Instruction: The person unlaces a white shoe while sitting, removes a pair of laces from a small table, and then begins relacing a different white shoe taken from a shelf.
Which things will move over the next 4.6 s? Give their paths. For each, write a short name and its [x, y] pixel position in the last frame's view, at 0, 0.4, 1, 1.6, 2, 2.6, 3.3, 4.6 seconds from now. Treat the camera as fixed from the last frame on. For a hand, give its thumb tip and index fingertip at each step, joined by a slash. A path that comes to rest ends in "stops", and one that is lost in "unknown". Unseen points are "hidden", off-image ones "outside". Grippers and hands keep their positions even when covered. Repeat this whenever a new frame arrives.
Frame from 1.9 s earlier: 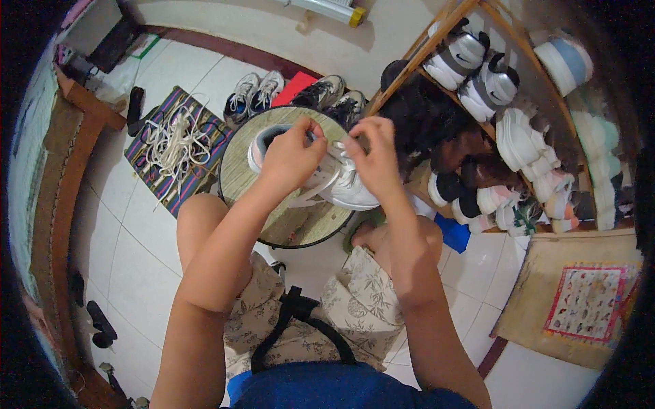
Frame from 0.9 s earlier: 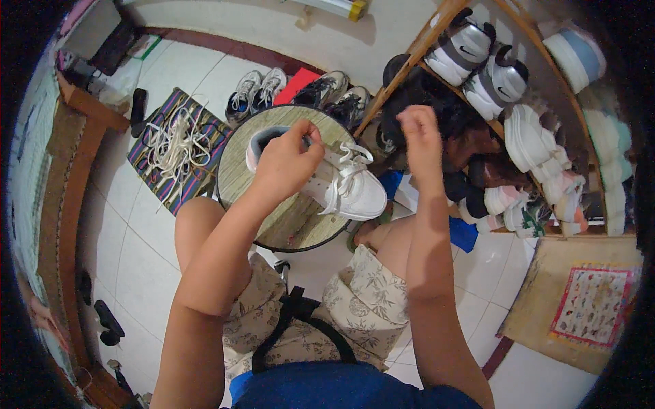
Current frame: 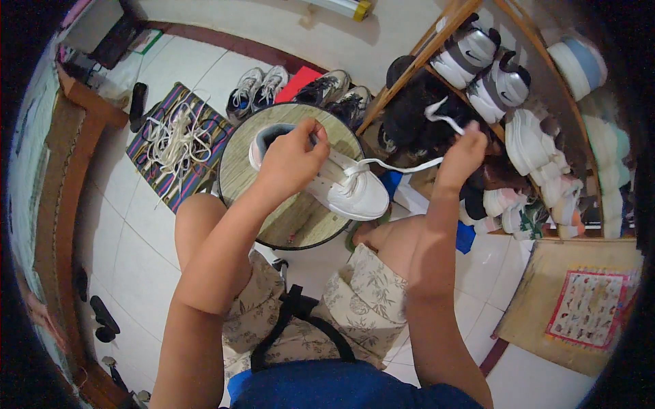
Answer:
white sneaker with blue lining: [322, 172] [312, 152] [317, 154] [315, 151] [316, 151] [315, 154] [316, 152] [328, 164]
white shoelace: [394, 168] [348, 144] [344, 140] [368, 137] [355, 145] [344, 146] [356, 135] [378, 150]
left hand: [323, 143]/[318, 139] [311, 124]/[306, 120] [321, 143]/[326, 137] [333, 166]/[337, 151] [331, 167]/[335, 149] [332, 165]/[326, 132] [341, 163]/[334, 132] [344, 169]/[334, 141]
right hand: [463, 124]/[460, 131] [355, 150]/[366, 151] [348, 144]/[351, 145] [424, 123]/[418, 119] [368, 144]/[371, 143] [349, 146]/[361, 145] [374, 130]/[372, 127] [414, 129]/[418, 135]

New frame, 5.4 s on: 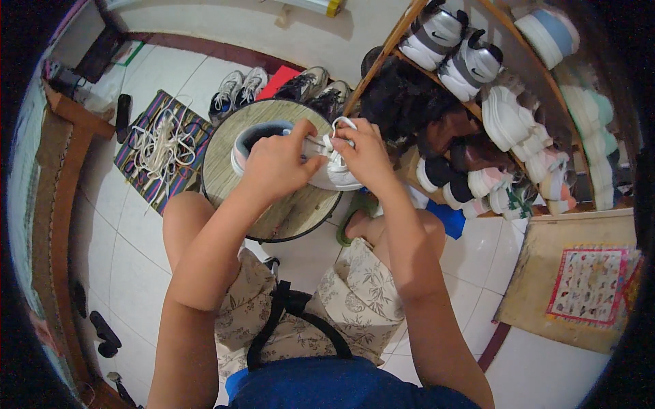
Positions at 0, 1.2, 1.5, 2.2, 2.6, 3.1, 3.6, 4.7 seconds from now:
white sneaker with blue lining: [305, 156] [304, 161] [306, 161] [304, 162] [305, 162] [300, 163] [303, 162] [289, 151]
white shoelace: [337, 143] [335, 153] [356, 144] [346, 149] [361, 155] [339, 164] [357, 150] [306, 165]
left hand: [320, 161]/[309, 134] [316, 165]/[307, 139] [320, 166]/[310, 139] [318, 166]/[308, 139] [316, 166]/[308, 139] [316, 166]/[306, 140] [329, 174]/[310, 140] [289, 133]/[301, 119]
right hand: [334, 144]/[337, 138] [345, 138]/[346, 133] [392, 114]/[394, 111] [372, 121]/[376, 120] [382, 129]/[388, 123] [345, 175]/[351, 167] [392, 110]/[389, 109] [308, 168]/[313, 159]

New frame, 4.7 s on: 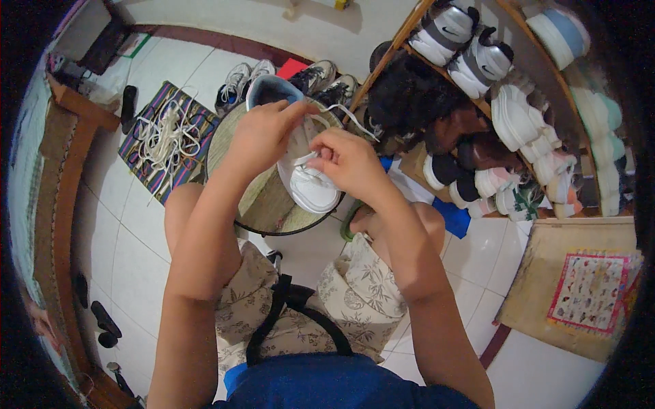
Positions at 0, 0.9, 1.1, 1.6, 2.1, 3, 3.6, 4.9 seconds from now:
white shoelace: [312, 158] [309, 156] [312, 157] [309, 160] [313, 158] [315, 158] [349, 145] [349, 155]
left hand: [295, 125]/[308, 111] [301, 132]/[312, 120] [302, 129]/[313, 119] [298, 131]/[310, 124] [303, 132]/[310, 126] [304, 130]/[309, 123] [314, 131]/[317, 126] [306, 139]/[308, 141]
right hand: [314, 161]/[320, 153] [309, 163]/[313, 155] [308, 156]/[311, 153] [303, 165]/[315, 159] [316, 147]/[321, 156] [312, 154]/[326, 151] [408, 114]/[401, 121] [407, 115]/[413, 126]

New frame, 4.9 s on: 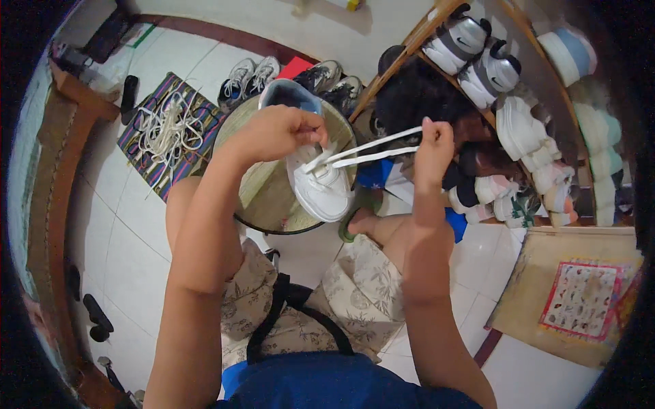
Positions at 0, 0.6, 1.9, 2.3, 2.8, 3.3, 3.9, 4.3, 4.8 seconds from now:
white sneaker with blue lining: [307, 150] [301, 151] [305, 143] [301, 143] [300, 147] [298, 124] [299, 122] [301, 125] [318, 115]
white shoelace: [353, 156] [314, 167] [331, 156] [327, 159] [331, 164] [335, 123] [339, 112] [339, 122] [333, 134]
left hand: [313, 139]/[315, 141] [312, 139]/[312, 142] [308, 123]/[312, 116] [303, 168]/[318, 129] [307, 142]/[320, 127] [293, 146]/[288, 140] [301, 146]/[305, 142] [301, 147]/[306, 141] [293, 122]/[293, 109]
right hand: [412, 120]/[417, 130] [318, 174]/[321, 161] [329, 177]/[341, 164] [330, 180]/[341, 181] [325, 185]/[332, 189] [334, 140]/[340, 130] [338, 130]/[349, 122] [343, 132]/[343, 128] [336, 156]/[334, 164]

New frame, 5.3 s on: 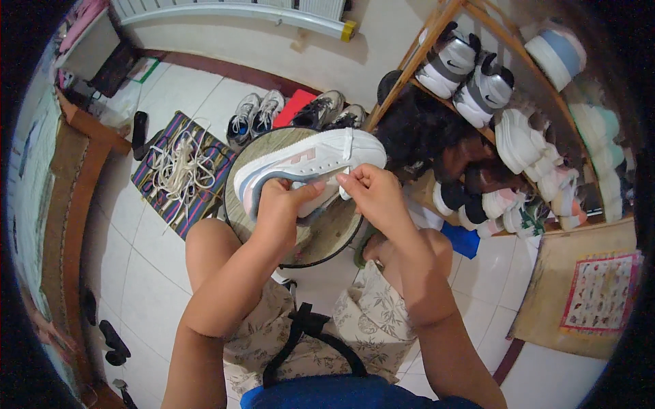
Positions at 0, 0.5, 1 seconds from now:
white sneaker with blue lining: [309, 167] [316, 179] [313, 175]
white shoelace: [345, 170] [331, 200] [348, 183]
left hand: [321, 182]/[315, 160] [311, 165]/[312, 178] [320, 165]/[319, 178]
right hand: [342, 179]/[350, 190] [310, 249]/[314, 248] [351, 176]/[349, 184]

